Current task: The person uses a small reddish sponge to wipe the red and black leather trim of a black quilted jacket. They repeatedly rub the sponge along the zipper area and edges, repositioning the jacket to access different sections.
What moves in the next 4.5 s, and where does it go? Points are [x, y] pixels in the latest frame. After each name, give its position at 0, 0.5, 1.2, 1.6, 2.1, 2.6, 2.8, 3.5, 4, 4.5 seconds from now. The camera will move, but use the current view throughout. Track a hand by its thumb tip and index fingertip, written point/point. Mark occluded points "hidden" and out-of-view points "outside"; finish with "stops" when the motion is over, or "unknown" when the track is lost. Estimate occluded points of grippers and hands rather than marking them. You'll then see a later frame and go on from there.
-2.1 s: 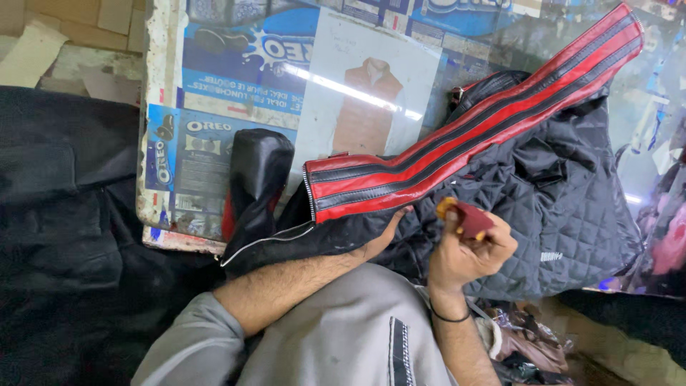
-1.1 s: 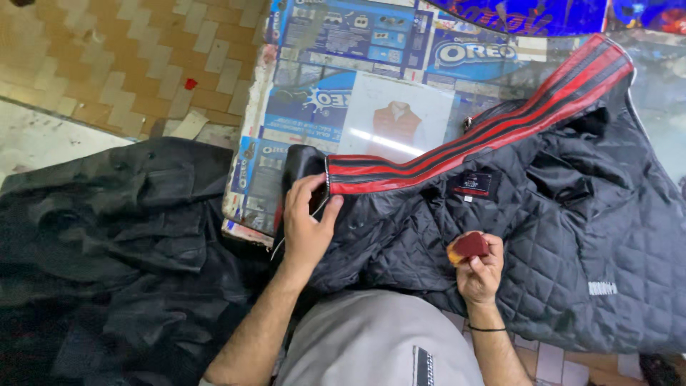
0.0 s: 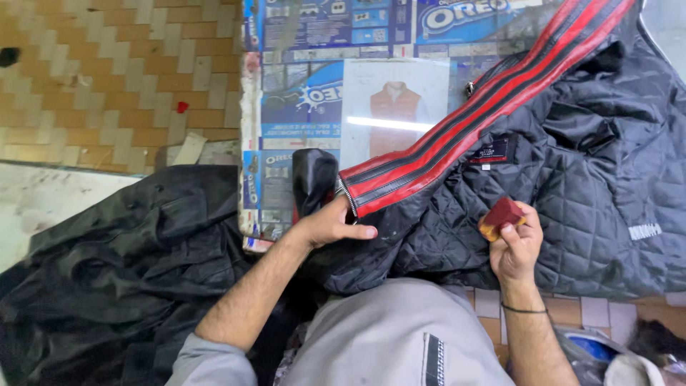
small red-stained yellow sponge: [501, 218] [465, 234] [448, 225] [438, 228] [444, 214] [426, 192] [427, 188] [415, 189] [413, 179] [402, 186]
black quilted jacket with red striped trim: [486, 161] [471, 157] [467, 159] [482, 163] [469, 162] [462, 159] [459, 162] [458, 159] [459, 154] [457, 154]
left hand: [373, 237]/[380, 182] [367, 220]/[380, 191] [373, 221]/[337, 171] [378, 229]/[385, 199] [372, 238]/[392, 199] [369, 235]/[392, 198] [370, 235]/[392, 197] [368, 231]/[390, 196] stops
right hand: [508, 226]/[512, 205] [477, 245]/[470, 214] [459, 235]/[460, 208] [447, 236]/[447, 212] [434, 223]/[449, 202] [419, 194]/[425, 181] [425, 193]/[430, 176] [413, 194]/[418, 176] [419, 183]/[415, 167] [412, 185]/[402, 182]

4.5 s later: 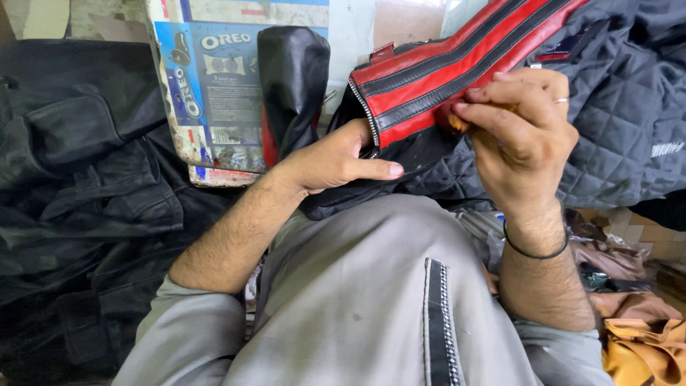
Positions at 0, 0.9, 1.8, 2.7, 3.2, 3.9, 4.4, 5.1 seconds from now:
small red-stained yellow sponge: [457, 116] [466, 105] [493, 104] [453, 141] [464, 136] [436, 149] [421, 162] [412, 162]
black quilted jacket with red striped trim: [535, 61] [541, 57] [540, 58] [534, 67] [535, 68] [538, 68] [527, 74] [530, 75]
left hand: [398, 176]/[419, 119] [398, 175]/[415, 116] [393, 174]/[413, 119] [394, 164]/[405, 127] [393, 167]/[405, 129] [393, 167]/[406, 133] stops
right hand: [470, 113]/[465, 110] [485, 107]/[481, 100] [493, 113]/[501, 99] [444, 131]/[459, 125] [451, 131]/[463, 123] [423, 144]/[438, 135] [409, 153]/[422, 147] [407, 153]/[421, 145]

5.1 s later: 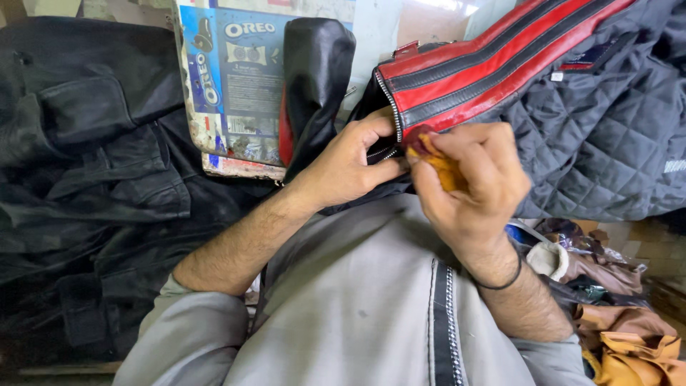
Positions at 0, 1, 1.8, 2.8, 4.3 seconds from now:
small red-stained yellow sponge: [433, 153] [468, 142] [486, 132] [451, 151] [479, 207]
black quilted jacket with red striped trim: [556, 71] [557, 70] [560, 68] [557, 68] [565, 84]
left hand: [406, 167]/[425, 128] [403, 164]/[422, 125] [403, 162]/[421, 125] [403, 164]/[421, 126] [394, 167]/[409, 131]
right hand: [428, 144]/[444, 135] [455, 134]/[473, 131] [470, 127]/[489, 122] [440, 142]/[456, 129] [475, 205]/[497, 194]

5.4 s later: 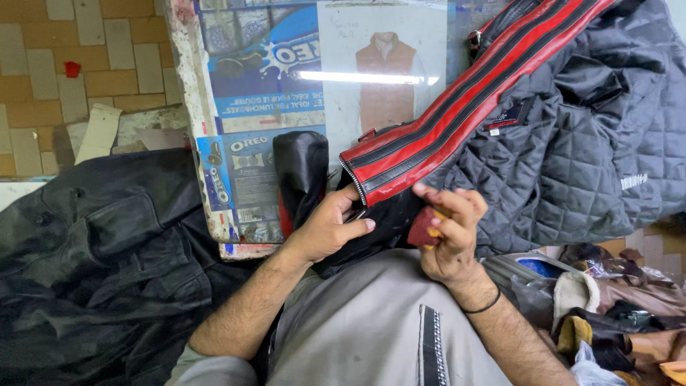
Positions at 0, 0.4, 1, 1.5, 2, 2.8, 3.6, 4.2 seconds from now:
small red-stained yellow sponge: [427, 227] [419, 237] [425, 265] [471, 215] [482, 221] [499, 230] [485, 216] [482, 221]
black quilted jacket with red striped trim: [494, 127] [492, 129] [497, 128] [502, 124] [529, 122] [531, 130] [524, 138] [515, 139]
left hand: [372, 226]/[386, 189] [371, 227]/[386, 191] [379, 231]/[389, 190] [397, 246]/[397, 185] [335, 181]/[385, 152] [424, 168]/[428, 166] [413, 190]/[420, 167] [410, 196]/[414, 167]
right hand: [420, 226]/[433, 222] [408, 243]/[426, 231] [423, 278]/[438, 252] [489, 223]/[478, 198] [494, 226]/[483, 203] [510, 235]/[496, 212] [476, 227]/[490, 199] [469, 221]/[487, 205]

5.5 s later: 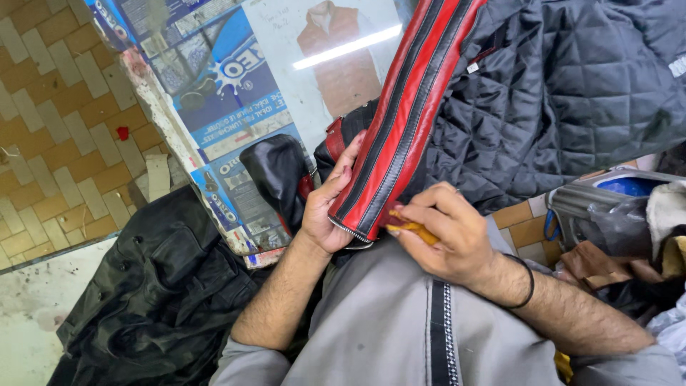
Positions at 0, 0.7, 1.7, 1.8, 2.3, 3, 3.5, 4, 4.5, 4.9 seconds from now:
small red-stained yellow sponge: [407, 225] [396, 238] [395, 255] [406, 237] [412, 212] [406, 230] [433, 183] [425, 198] [445, 149] [482, 114]
right hand: [401, 221]/[408, 204] [382, 237]/[390, 223] [386, 258]/[389, 243] [388, 245]/[397, 231] [398, 209]/[408, 197] [399, 229]/[407, 215] [415, 180]/[429, 166] [411, 196]/[421, 178] [431, 146]/[443, 130] [476, 124]/[490, 105]

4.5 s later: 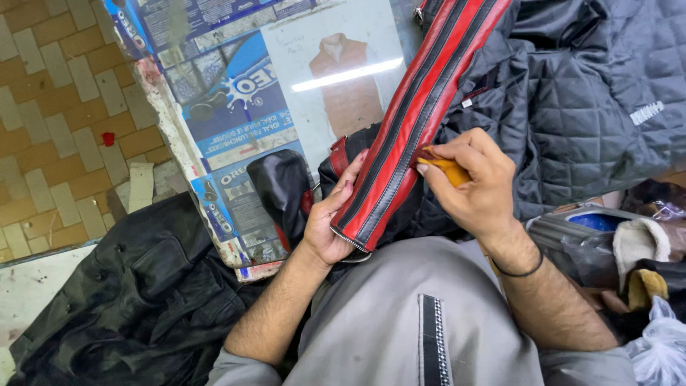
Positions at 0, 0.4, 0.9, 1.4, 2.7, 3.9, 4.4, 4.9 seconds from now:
small red-stained yellow sponge: [443, 166] [476, 138] [503, 165] [477, 155] [476, 156] [475, 156] [471, 157] [500, 171]
left hand: [350, 185]/[368, 152] [343, 183]/[364, 152] [336, 181]/[339, 146] [384, 177]/[405, 149] [378, 177]/[391, 165] [377, 175]/[394, 165] [364, 134]/[366, 102] [372, 142]/[363, 100]
right hand: [429, 163]/[442, 149] [471, 146]/[483, 131] [528, 172]/[502, 152] [499, 158]/[478, 140] [497, 159]/[476, 141] [496, 158]/[475, 139] [492, 160]/[470, 141] [516, 184]/[502, 153]

